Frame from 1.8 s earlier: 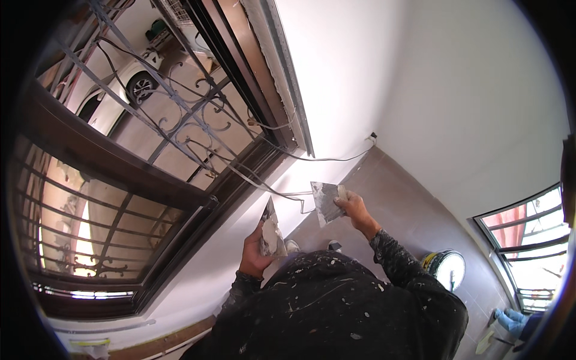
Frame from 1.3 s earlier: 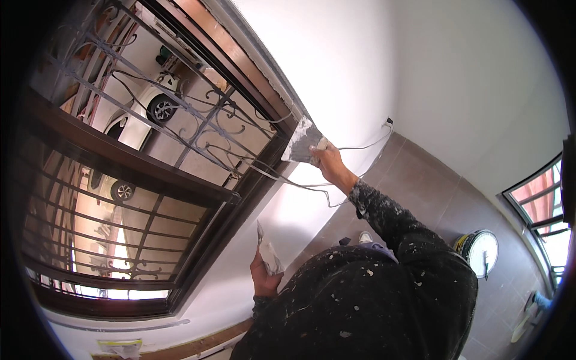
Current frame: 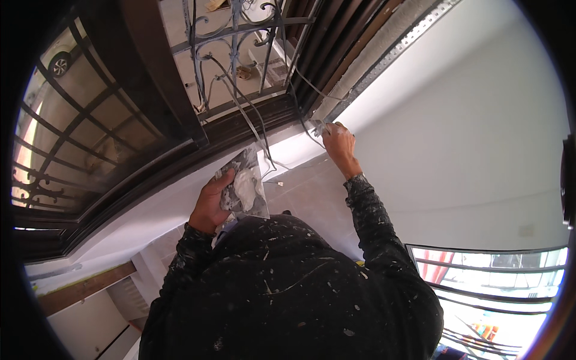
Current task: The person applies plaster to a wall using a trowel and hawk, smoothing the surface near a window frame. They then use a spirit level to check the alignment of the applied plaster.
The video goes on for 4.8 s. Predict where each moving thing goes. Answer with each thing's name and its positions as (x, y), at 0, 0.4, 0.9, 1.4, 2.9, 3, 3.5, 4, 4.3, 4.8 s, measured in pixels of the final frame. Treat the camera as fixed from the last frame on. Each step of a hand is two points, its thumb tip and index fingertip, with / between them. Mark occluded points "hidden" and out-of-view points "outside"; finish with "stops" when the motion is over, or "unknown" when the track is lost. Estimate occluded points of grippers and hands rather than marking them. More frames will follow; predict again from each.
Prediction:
steel spatula with plaster mound: (245, 187) (234, 182) (225, 181) (225, 179) (255, 169) (253, 170) (249, 169) (261, 156) (285, 134) (289, 117)
wood-handled dark plastering spatula: (321, 129) (321, 128) (324, 123) (339, 111) (375, 100) (372, 98) (384, 75) (432, 110) (337, 160) (345, 123)
left hand: (230, 169)/(242, 165) (220, 161)/(234, 161) (212, 161)/(226, 158) (213, 160)/(228, 157) (243, 147)/(259, 141) (241, 148)/(257, 144) (237, 147)/(253, 147) (249, 132)/(267, 131) (271, 108)/(296, 112) (279, 96)/(289, 87)
right hand: (324, 129)/(326, 129) (323, 129)/(326, 129) (331, 121)/(333, 122) (344, 114)/(346, 113) (380, 95)/(384, 92) (378, 93)/(380, 90) (396, 70)/(397, 68) (451, 101)/(452, 100) (356, 149)/(349, 143) (352, 140)/(369, 128)

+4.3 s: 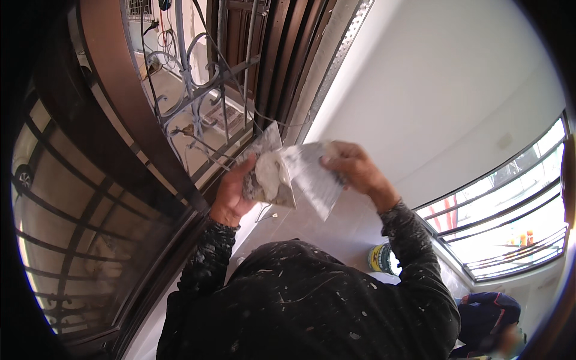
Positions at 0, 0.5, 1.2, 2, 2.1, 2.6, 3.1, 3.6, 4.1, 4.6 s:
steel spatula with plaster mound: (268, 171) (266, 157) (252, 161) (252, 164) (252, 165) (253, 165) (252, 165) (254, 165) stops
wood-handled dark plastering spatula: (314, 173) (308, 144) (323, 82) (328, 97) (323, 95) (343, 53) (321, 90) (333, 78) (336, 59) (375, 1)
left hand: (250, 156)/(268, 151) (253, 145)/(255, 134) (239, 155)/(235, 141) (238, 157)/(241, 147) (237, 157)/(241, 148) (238, 157)/(244, 152) (239, 156)/(245, 150) (240, 156)/(247, 152) (239, 157)/(246, 150) (241, 156)/(249, 145)
right hand: (324, 159)/(317, 156) (319, 153)/(327, 139) (327, 88)/(333, 87) (330, 90)/(332, 87) (323, 86)/(323, 81) (346, 44)/(349, 41) (320, 81)/(319, 75) (330, 70)/(328, 59) (336, 45)/(334, 40) outside

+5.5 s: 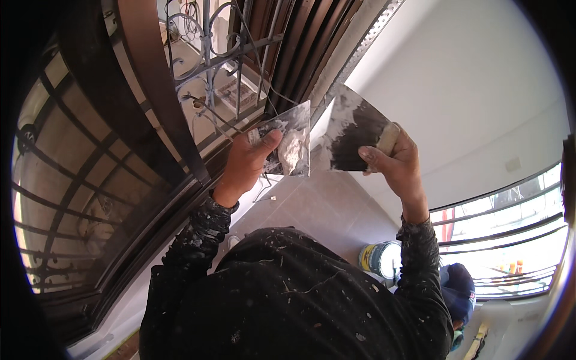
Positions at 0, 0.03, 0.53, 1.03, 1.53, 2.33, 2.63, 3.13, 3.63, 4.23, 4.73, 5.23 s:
steel spatula with plaster mound: (288, 143) (290, 144) (273, 141) (272, 139) (271, 145) (261, 148) (260, 149) stops
wood-handled dark plastering spatula: (356, 131) (353, 131) (358, 98) (330, 118) (344, 120) (352, 84) (348, 77) (362, 101) (349, 82) (352, 72) (345, 82) (354, 69)
left hand: (277, 127)/(282, 119) (281, 132)/(284, 123) (265, 131)/(270, 124) (266, 133)/(267, 121) (254, 130)/(265, 120) (252, 143)/(252, 129) (250, 145)/(253, 132) (250, 144)/(254, 134) (250, 145)/(256, 138) (247, 146)/(248, 133) (247, 145)/(248, 129) (247, 145)/(246, 127)
right hand: (364, 147)/(369, 133) (360, 148)/(366, 135) (360, 110)/(372, 117) (333, 128)/(341, 119) (351, 125)/(351, 115) (354, 94)/(359, 97) (350, 87)/(357, 91) (368, 95)/(373, 93) (349, 74)/(349, 63) (357, 60)/(357, 54) (348, 75)/(347, 68) (364, 59)/(363, 56)

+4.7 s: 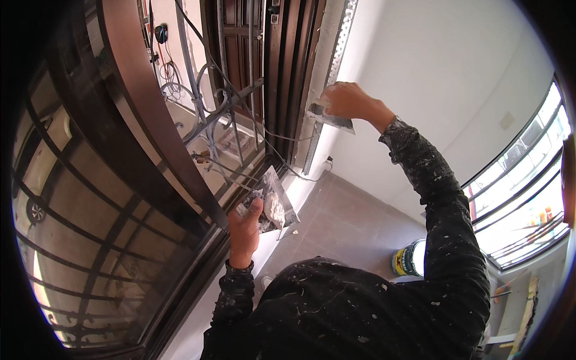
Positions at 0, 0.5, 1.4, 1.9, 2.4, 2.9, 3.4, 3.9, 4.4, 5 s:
steel spatula with plaster mound: (273, 205) (273, 205) (272, 202) (277, 206) (277, 201) (298, 207) (285, 212) (272, 220) (273, 222) (287, 218)
wood-handled dark plastering spatula: (329, 115) (334, 100) (364, 14) (337, 99) (331, 198) (321, 163) (275, 171) (262, 180) (265, 178) (283, 175)
gray electrical cable: (290, 139) (290, 139) (290, 139) (290, 139) (290, 139) (290, 139) (290, 139) (288, 132) (289, 123) (291, 128)
left hand: (258, 201)/(255, 186) (258, 201)/(253, 184) (259, 197)/(253, 180) (264, 199)/(263, 181) (263, 195)/(267, 185) (286, 195)/(286, 187) (273, 208)/(274, 199) (256, 216)/(262, 209) (260, 218)/(261, 206) (274, 211)/(277, 202)
right hand: (330, 108)/(327, 101) (340, 88)/(338, 85) (365, 1)/outside (359, 84)/(347, 73) (337, 189)/(334, 189) (330, 167)/(340, 174) (314, 146)/(303, 160) (313, 128)/(305, 134) (315, 117)/(306, 123) (315, 132)/(304, 142)

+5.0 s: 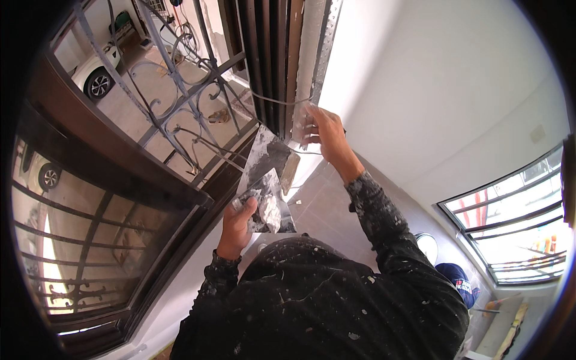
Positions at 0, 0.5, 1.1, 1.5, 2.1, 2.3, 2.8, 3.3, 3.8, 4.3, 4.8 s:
steel spatula with plaster mound: (269, 207) (282, 203) (264, 179) (277, 196) (267, 176) (264, 179) (248, 191) (249, 193) (242, 203) (232, 215) (220, 220)
wood-handled dark plastering spatula: (270, 157) (282, 148) (299, 194) (327, 170) (316, 184) (315, 163) (315, 123) (318, 116) (317, 167) (311, 129) (309, 135)
left hand: (254, 198)/(261, 187) (272, 193)/(277, 181) (253, 176)/(259, 162) (261, 176)/(272, 165) (254, 171)/(260, 160) (257, 177)/(260, 166) (239, 188)/(242, 182) (240, 191)/(244, 184) (231, 200)/(235, 198) (221, 210)/(226, 209) (210, 216)/(216, 216)
right hand: (313, 108)/(302, 119) (303, 149)/(297, 159) (309, 194)/(331, 203) (330, 162)/(322, 155) (325, 190)/(328, 178) (323, 172)/(327, 160) (317, 124)/(320, 118) (321, 118)/(325, 114) (326, 170)/(322, 165) (302, 136)/(303, 129) (303, 141)/(304, 135)

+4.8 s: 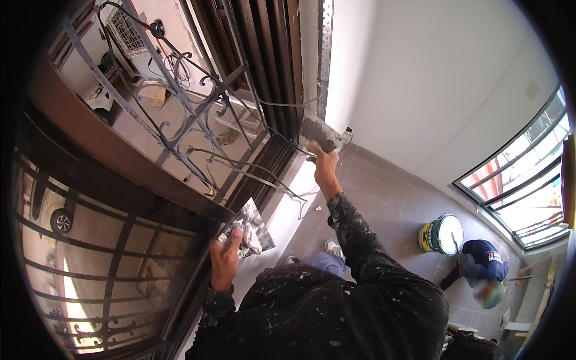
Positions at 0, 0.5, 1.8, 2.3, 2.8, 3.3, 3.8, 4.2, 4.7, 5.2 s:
steel spatula with plaster mound: (248, 232) (247, 233) (249, 236) (249, 238) (249, 240) (250, 239) (250, 241) (263, 236) (281, 214) (285, 202)
wood-handled dark plastering spatula: (320, 136) (328, 117) (328, 112) (324, 144) (326, 111) (326, 115) (323, 135) (331, 171) (337, 193) (336, 168)
left hand: (237, 229)/(243, 230) (236, 231)/(242, 230) (238, 232)/(245, 228) (240, 233)/(247, 232) (239, 236)/(246, 232) (240, 235)/(246, 232) (239, 237)/(247, 235) (250, 228)/(256, 221) (261, 202)/(270, 188) (274, 195)/(273, 184)
right hand: (314, 142)/(315, 137) (322, 124)/(322, 121) (322, 120)/(322, 118) (321, 147)/(321, 147) (318, 118)/(319, 113) (320, 121)/(322, 118) (320, 139)/(320, 138) (333, 176)/(328, 172) (344, 195)/(343, 188) (343, 172)/(344, 166)

